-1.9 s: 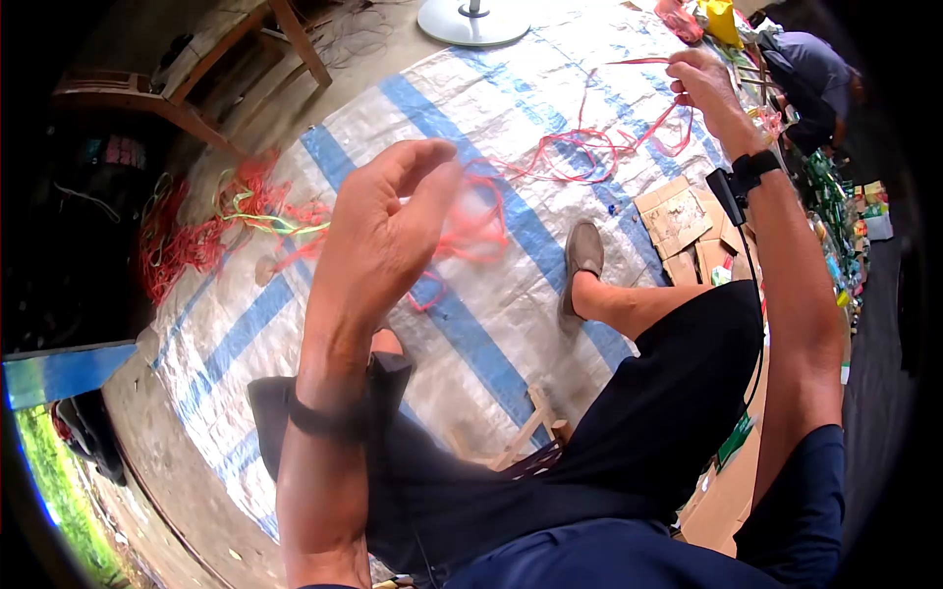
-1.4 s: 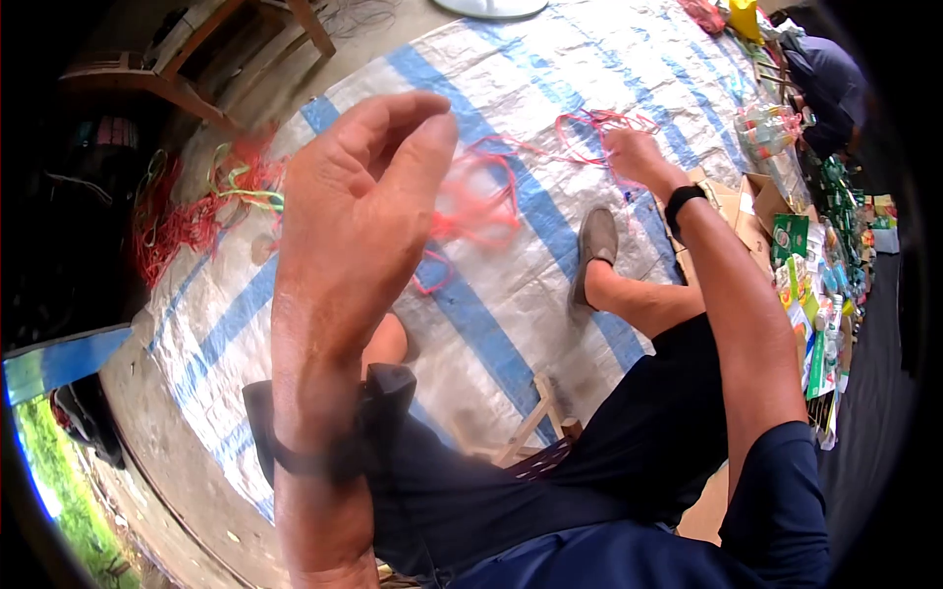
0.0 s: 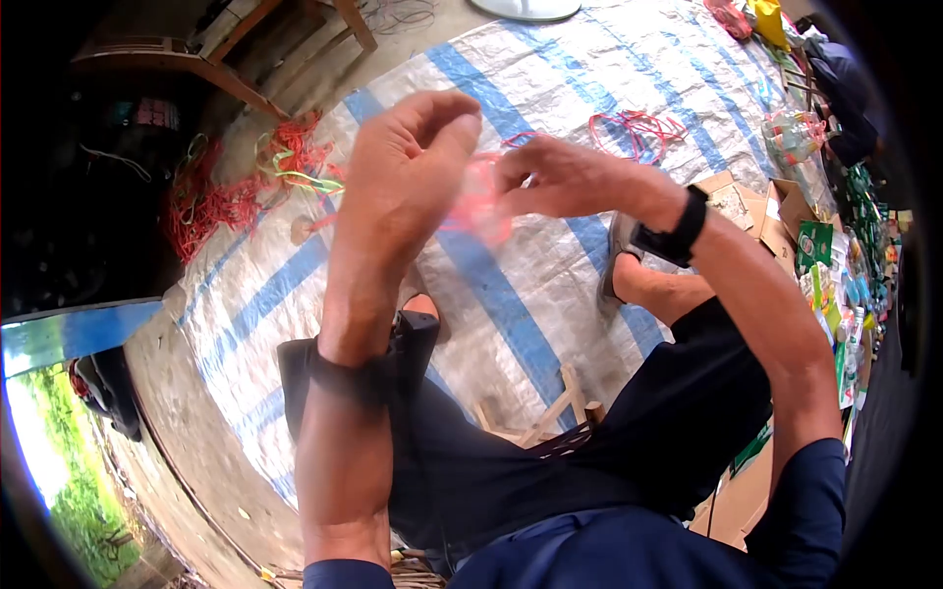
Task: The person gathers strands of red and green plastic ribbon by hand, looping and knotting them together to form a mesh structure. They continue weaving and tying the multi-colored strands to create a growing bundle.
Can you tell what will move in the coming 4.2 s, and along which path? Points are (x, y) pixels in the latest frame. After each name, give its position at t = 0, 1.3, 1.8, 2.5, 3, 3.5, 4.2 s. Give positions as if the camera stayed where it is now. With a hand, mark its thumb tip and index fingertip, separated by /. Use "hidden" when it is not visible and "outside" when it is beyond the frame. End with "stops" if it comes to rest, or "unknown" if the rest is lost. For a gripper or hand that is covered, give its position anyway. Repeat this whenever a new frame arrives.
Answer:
red and green plastic ribbon bundle: (479, 199) (497, 171) (508, 165) (515, 167) (590, 151) (576, 140) (542, 134)
left hand: (473, 114)/(482, 108) (375, 59)/(369, 54) (630, 215)/(636, 195) (619, 204)/(624, 202) (598, 175)/(603, 180) (537, 127)/(545, 133) (509, 163)/(502, 160)
right hand: (519, 213)/(527, 210) (635, 109)/(625, 136) (647, 72)/(636, 91) (660, 73)/(649, 84) (690, 64)/(676, 70) (715, 57)/(694, 57) (759, 63)/(743, 61)

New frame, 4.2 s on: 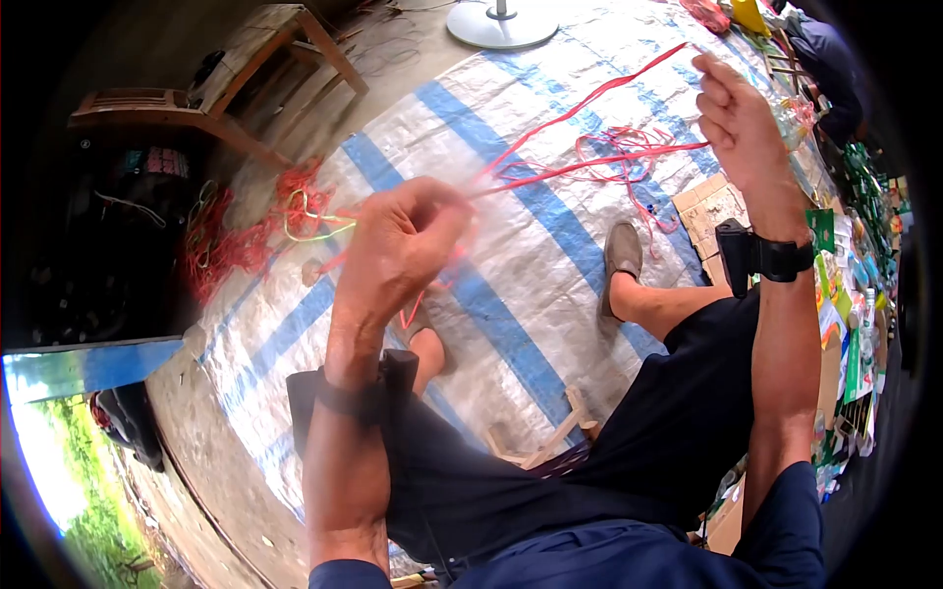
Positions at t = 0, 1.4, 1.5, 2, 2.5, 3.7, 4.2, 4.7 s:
red and green plastic ribbon bundle: (494, 180) (399, 226) (397, 228) (395, 234) (379, 252) (487, 264) (543, 205) (547, 196)
left hand: (464, 211)/(460, 208) (308, 148)/(309, 187) (306, 148)/(306, 189) (300, 150)/(304, 190) (322, 152)/(344, 162) (496, 209)/(506, 204) (538, 220)/(537, 237) (534, 220)/(540, 231)
right hand: (709, 59)/(692, 62) (779, 98)/(788, 114) (780, 101)/(788, 114) (782, 122)/(786, 130) (647, 141)/(650, 136) (534, 135)/(545, 163) (591, 91)/(605, 121) (596, 92)/(616, 123)

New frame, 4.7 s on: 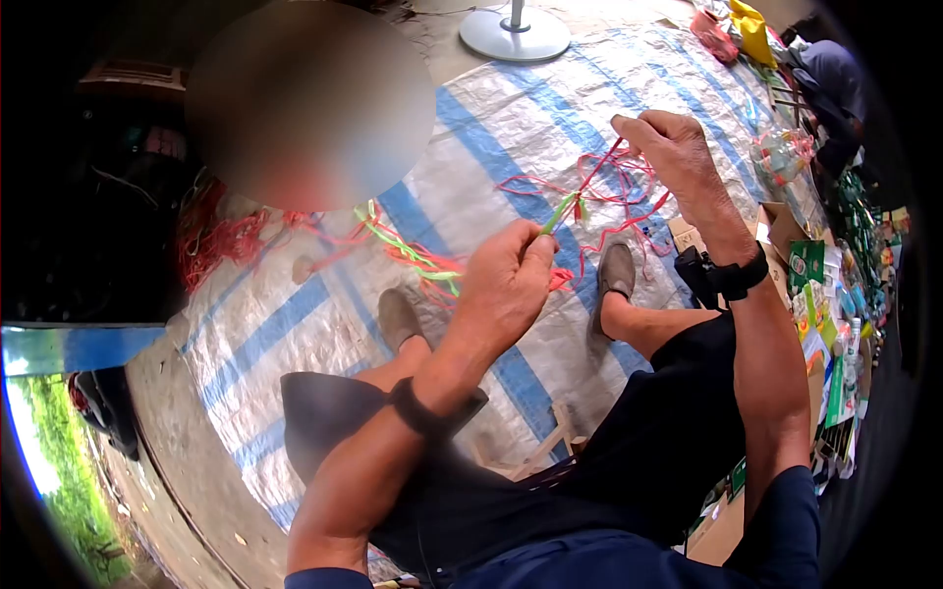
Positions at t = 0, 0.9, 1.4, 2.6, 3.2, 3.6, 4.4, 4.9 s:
red and green plastic ribbon bundle: (563, 214) (569, 229) (554, 229) (537, 268) (527, 271) (483, 274) (491, 286) (475, 283)
left hand: (550, 237)/(553, 247) (556, 236)/(564, 255) (547, 234)/(555, 246) (528, 215)/(541, 220) (526, 204)/(531, 218) (448, 173)/(445, 195) (507, 199)/(500, 212) (467, 188)/(464, 205)
right hand: (619, 117)/(634, 148) (610, 129)/(630, 154) (601, 142)/(611, 161) (561, 232)/(561, 214) (568, 170)/(561, 171) (708, 81)/(700, 96) (567, 173)/(552, 172) (659, 92)/(649, 105)

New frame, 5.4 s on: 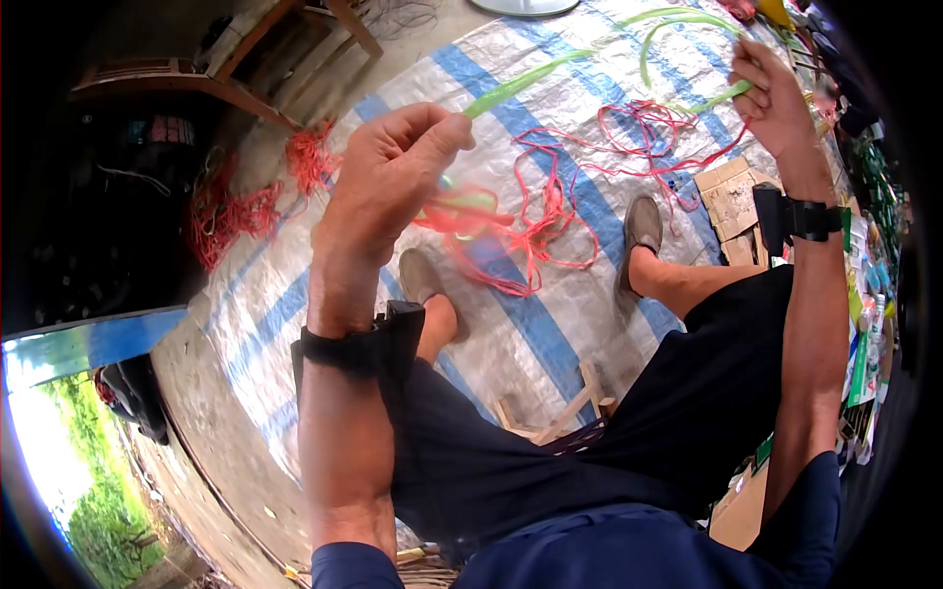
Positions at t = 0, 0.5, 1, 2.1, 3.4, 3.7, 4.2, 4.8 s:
red and green plastic ribbon bundle: (494, 218) (529, 226) (518, 223) (514, 197) (556, 216) (534, 228) (514, 245) (523, 238)
left hand: (465, 114)/(474, 142) (538, 137)/(541, 161) (498, 112)/(521, 126) (293, 95)/(313, 93) (565, 144)/(573, 140) (536, 141)/(532, 158) (508, 151)/(498, 172) (391, 100)/(392, 131)
right hand: (742, 36)/(739, 47) (545, 174)/(564, 180) (542, 240)/(560, 229) (627, 186)/(635, 174) (551, 127)/(546, 125) (676, 34)/(659, 37) (810, 71)/(803, 66) (805, 83)/(795, 69)

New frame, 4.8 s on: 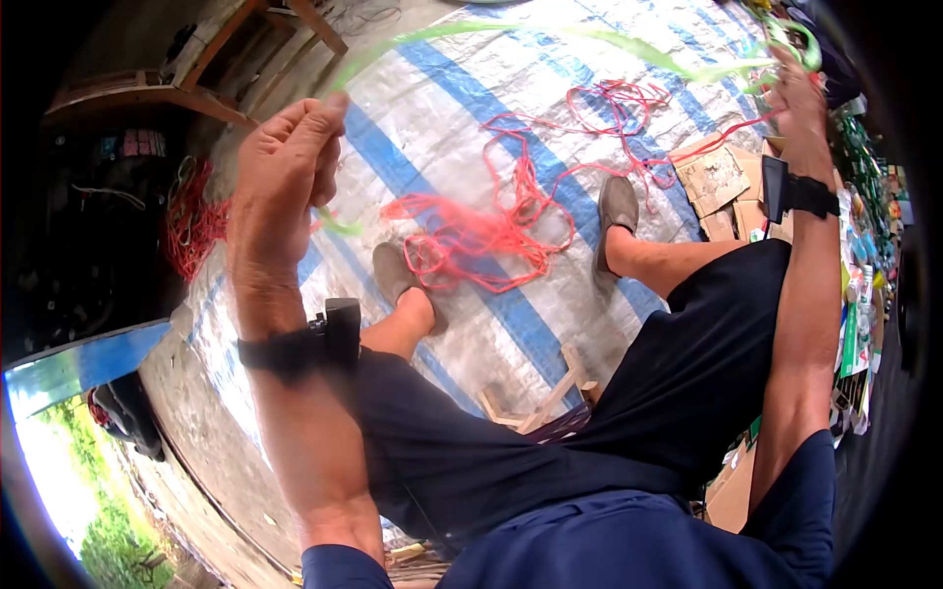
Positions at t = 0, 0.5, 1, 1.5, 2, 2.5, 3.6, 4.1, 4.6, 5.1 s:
red and green plastic ribbon bundle: (486, 224) (505, 215) (517, 209) (521, 215) (496, 209) (271, 127) (335, 127) (454, 169) (500, 206) (303, 119)
left hand: (335, 95)/(338, 126) (496, 90)/(506, 112) (533, 127)/(525, 156) (549, 145)/(542, 150) (453, 104)/(455, 135) (171, 166)/(186, 160) (239, 97)/(248, 108) (441, 65)/(455, 68) (502, 122)/(507, 149) (185, 126)/(194, 124)
right hand: (779, 53)/(769, 40) (489, 145)/(498, 147) (518, 124)/(514, 126) (511, 125)/(497, 126) (532, 106)/(520, 97) (607, 77)/(605, 96) (580, 92)/(593, 105) (507, 151)/(516, 151) (520, 136)/(537, 143) (575, 101)/(590, 119)

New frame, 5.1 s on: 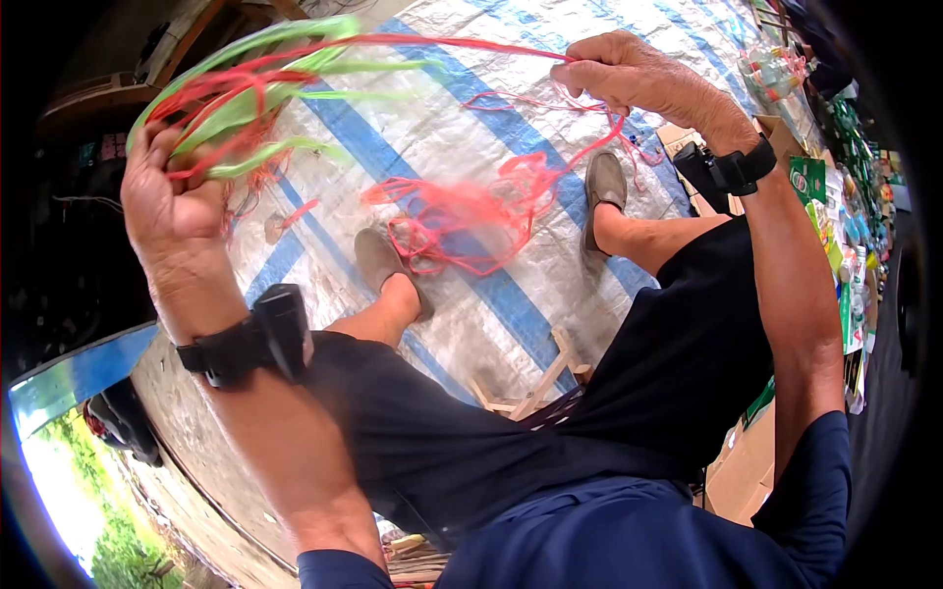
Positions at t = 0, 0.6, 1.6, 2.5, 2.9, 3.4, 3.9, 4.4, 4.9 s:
red and green plastic ribbon bundle: (265, 103) (471, 190) (246, 116) (208, 133) (208, 133) (298, 92) (491, 148) (496, 160) (426, 120)
left hand: (148, 123)/(156, 120) (464, 77)/(480, 102) (146, 118)/(163, 120) (116, 170)/(129, 173) (114, 166)/(128, 170) (241, 57)/(255, 77) (486, 86)/(486, 87) (484, 100)/(488, 119) (375, 72)/(374, 80)
right hand: (559, 71)/(575, 90) (471, 115)/(482, 131) (530, 122)/(549, 136) (532, 113)/(523, 132) (537, 99)/(523, 109) (522, 101)/(527, 117) (523, 124)/(518, 148) (518, 114)/(515, 137) (525, 106)/(543, 133)

